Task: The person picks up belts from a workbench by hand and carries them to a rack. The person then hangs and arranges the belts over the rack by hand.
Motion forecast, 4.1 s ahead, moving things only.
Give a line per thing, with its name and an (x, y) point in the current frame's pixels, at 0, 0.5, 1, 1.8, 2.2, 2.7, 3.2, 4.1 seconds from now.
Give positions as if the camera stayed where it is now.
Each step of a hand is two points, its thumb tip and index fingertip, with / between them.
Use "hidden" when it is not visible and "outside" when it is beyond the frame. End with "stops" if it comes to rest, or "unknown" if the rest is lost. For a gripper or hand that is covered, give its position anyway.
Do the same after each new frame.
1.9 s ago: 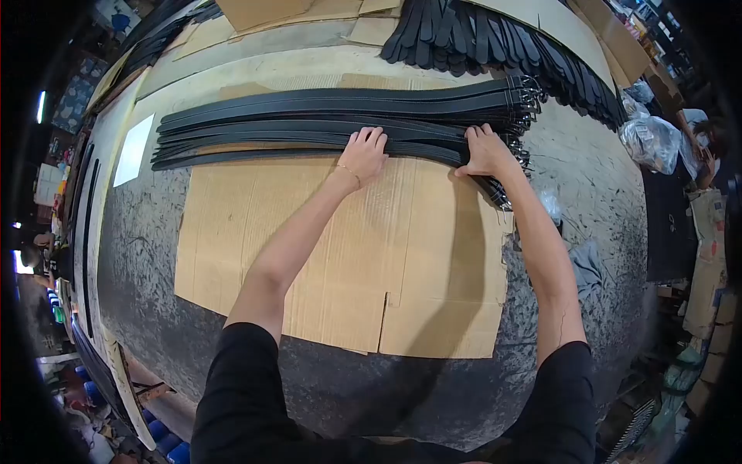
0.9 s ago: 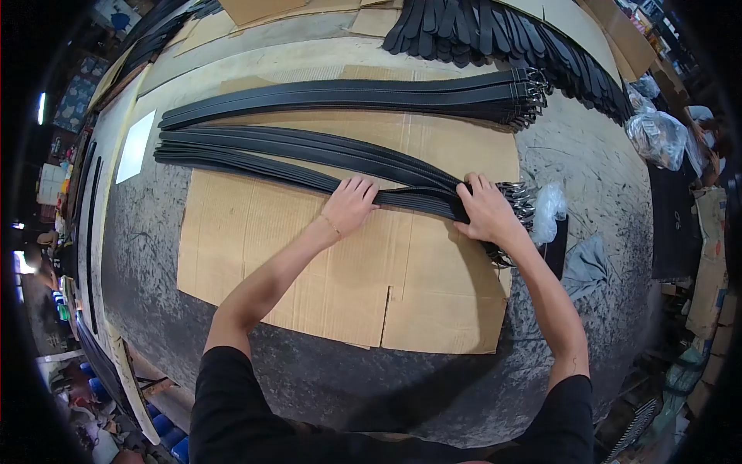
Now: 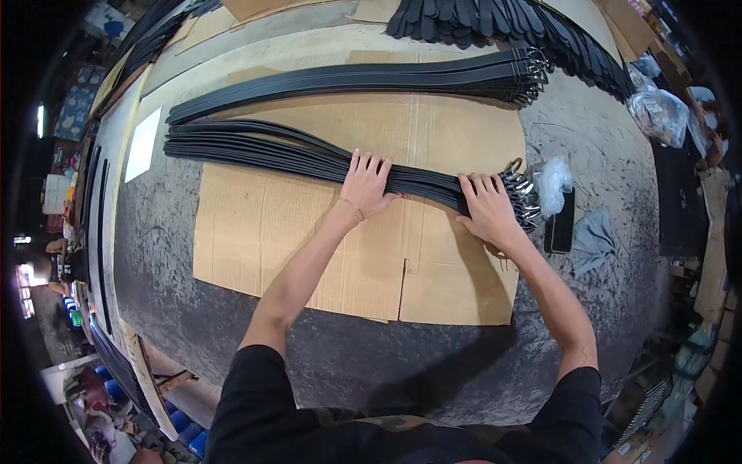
bundle of black belts with buckles: (354, 166) (373, 172) (389, 165) (390, 165) (379, 169) (381, 160) (381, 159) (389, 158)
left hand: (400, 196)/(389, 153) (448, 219)/(451, 170) (469, 232)/(475, 194) (470, 203)/(478, 186) (484, 227)/(490, 200) (452, 208)/(465, 172) (455, 203)/(463, 181) (459, 196)/(473, 161)
right hand: (460, 221)/(467, 176) (507, 223)/(522, 195) (516, 205)/(524, 186) (515, 199)/(525, 180) (512, 209)/(517, 183) (510, 152)/(510, 136) (512, 165)/(513, 148) (487, 213)/(504, 161)

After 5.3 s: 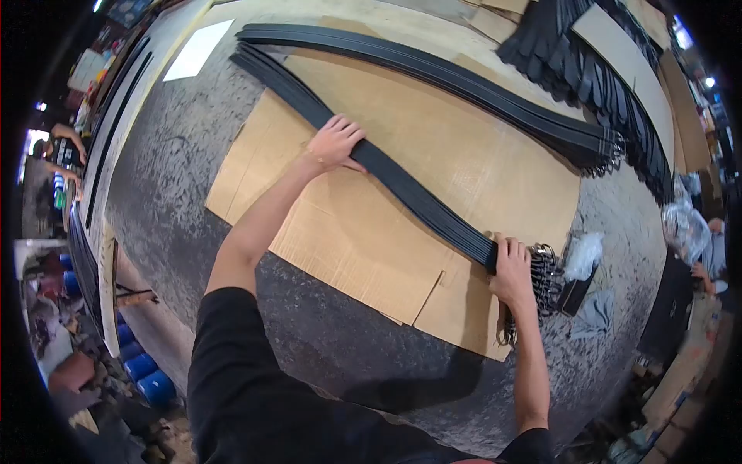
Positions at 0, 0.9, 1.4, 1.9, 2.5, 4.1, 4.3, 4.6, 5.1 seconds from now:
bundle of black belts with buckles: (380, 166) (322, 232) (355, 429) outside outside hidden hidden outside outside
left hand: (363, 172)/(363, 133) (365, 320)/(395, 315) (342, 264)/(357, 268) (373, 336)/(373, 337) unknown
right hand: (486, 275)/(499, 241) (409, 380)/(436, 369) outside outside outside unknown

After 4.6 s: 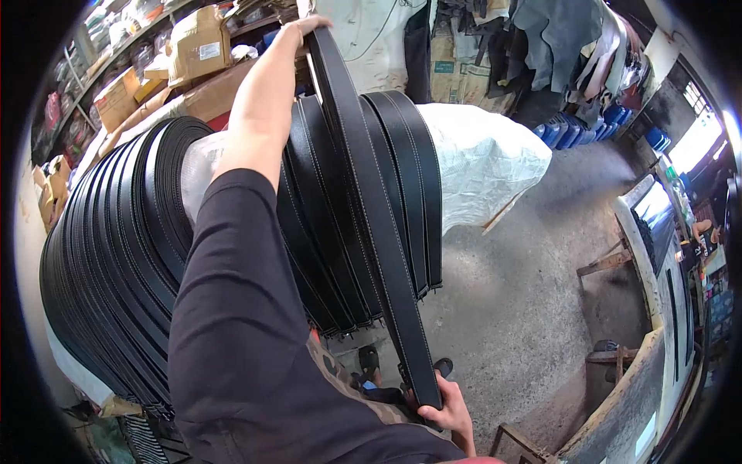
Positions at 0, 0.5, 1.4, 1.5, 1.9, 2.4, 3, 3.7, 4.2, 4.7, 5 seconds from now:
bundle of black belts with buckles: (369, 191) (377, 212) (365, 213) (365, 212) (376, 222) (385, 265) (372, 283) (369, 314) (331, 167) (324, 100) (317, 90)
left hand: (333, 23)/(326, 35) (339, 42)/(321, 43) (340, 89)/(331, 88) (338, 90)/(328, 88) (335, 78)/(329, 75) (352, 47)/(330, 57) (424, 391)/(413, 379) (431, 440)/(412, 425) (454, 320)/(435, 300) (431, 200)/(405, 166) (420, 178)/(399, 151)
right hand: (413, 410)/(418, 384) (408, 399)/(412, 386) (391, 392)/(402, 374) (395, 387)/(402, 372) (416, 379)/(416, 369) (408, 363)/(408, 362) (394, 281)/(362, 301) (379, 118)/(311, 152) (327, 55)/(287, 92) (309, 25)/(285, 58) (307, 23)/(288, 55)

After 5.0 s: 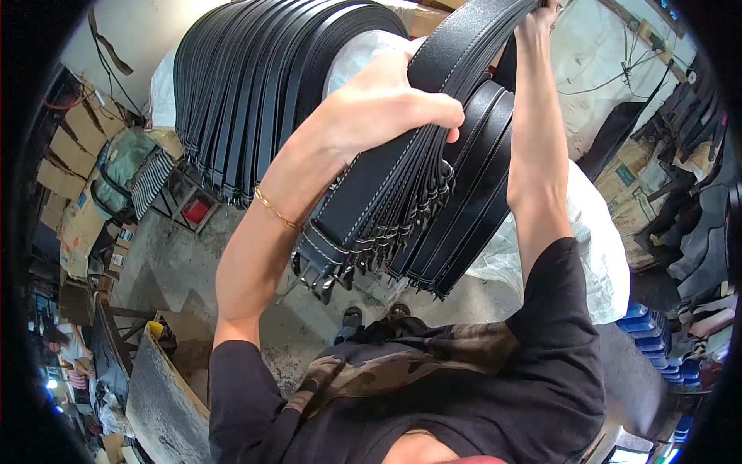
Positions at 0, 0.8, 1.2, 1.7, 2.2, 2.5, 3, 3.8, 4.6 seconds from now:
bundle of black belts with buckles: (470, 46) (448, 95) (458, 82) (452, 132) (446, 141) (430, 175) (425, 178) (410, 194) (426, 189)
left hand: (456, 119)/(463, 97) (426, 186)/(432, 167) (431, 186)/(438, 162) (418, 233)/(417, 212) (417, 240)/(416, 223) (416, 234)/(417, 216) (414, 234)/(418, 215) (391, 269)/(396, 245) (415, 257)/(409, 232)
right hand: (516, 12)/(486, 23) (522, 16)/(498, 34) (514, 10)/(496, 28) (473, 13)/(475, 38) (507, 28)/(524, 41) (425, 254)/(424, 234) (438, 191)/(448, 192) (465, 173)/(470, 168) (441, 192)/(457, 181)

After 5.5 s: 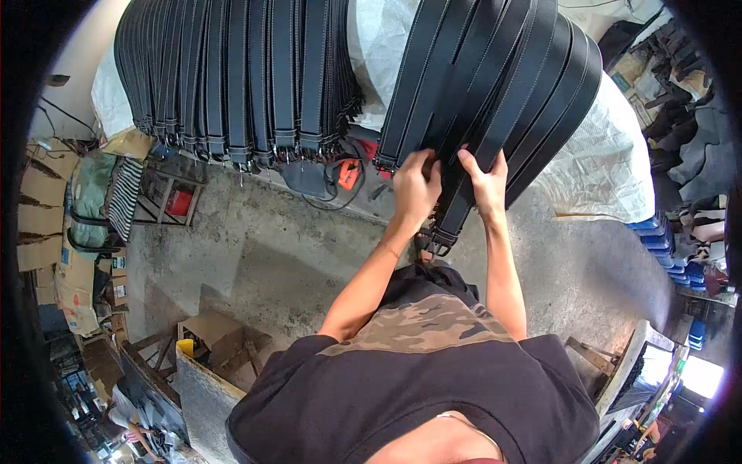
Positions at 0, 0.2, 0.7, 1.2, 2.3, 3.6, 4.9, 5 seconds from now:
bundle of black belts with buckles: (514, 87) (522, 74) (530, 84) (546, 91) (539, 91) (574, 70) (524, 86) (524, 86)
left hand: (437, 162)/(429, 146) (460, 145)/(450, 126) (463, 142)/(465, 114) (474, 120)/(464, 101) (485, 221)/(482, 175) (572, 188)/(561, 148) (540, 195)/(530, 158) (545, 202)/(533, 165)
right hand: (460, 153)/(474, 142) (466, 156)/(478, 142) (475, 173)/(488, 164) (531, 184)/(525, 173) (496, 167)/(524, 154) outside (558, 5)/(569, 16) (564, 5)/(570, 7)

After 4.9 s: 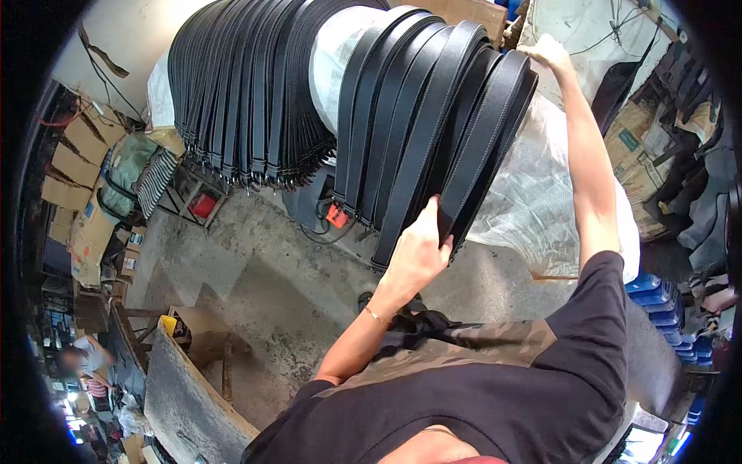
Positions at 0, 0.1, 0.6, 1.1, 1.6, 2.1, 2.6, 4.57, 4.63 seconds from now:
bundle of black belts with buckles: (427, 128) (427, 128) (422, 130) (418, 144) (424, 130) (427, 116) (438, 46) hidden hidden
left hand: (448, 235)/(435, 196) (451, 242)/(435, 203) (416, 203)/(395, 180) (415, 202)/(400, 188) (411, 196)/(400, 181) (409, 195)/(395, 175) (405, 96)/(375, 85) unknown
right hand: (515, 47)/(530, 57) (512, 44)/(525, 46) (429, 220)/(432, 197) (372, 256)/(386, 236) (370, 244)/(407, 224) (467, 36)/(434, 42) (503, 18)/(453, 19) unknown

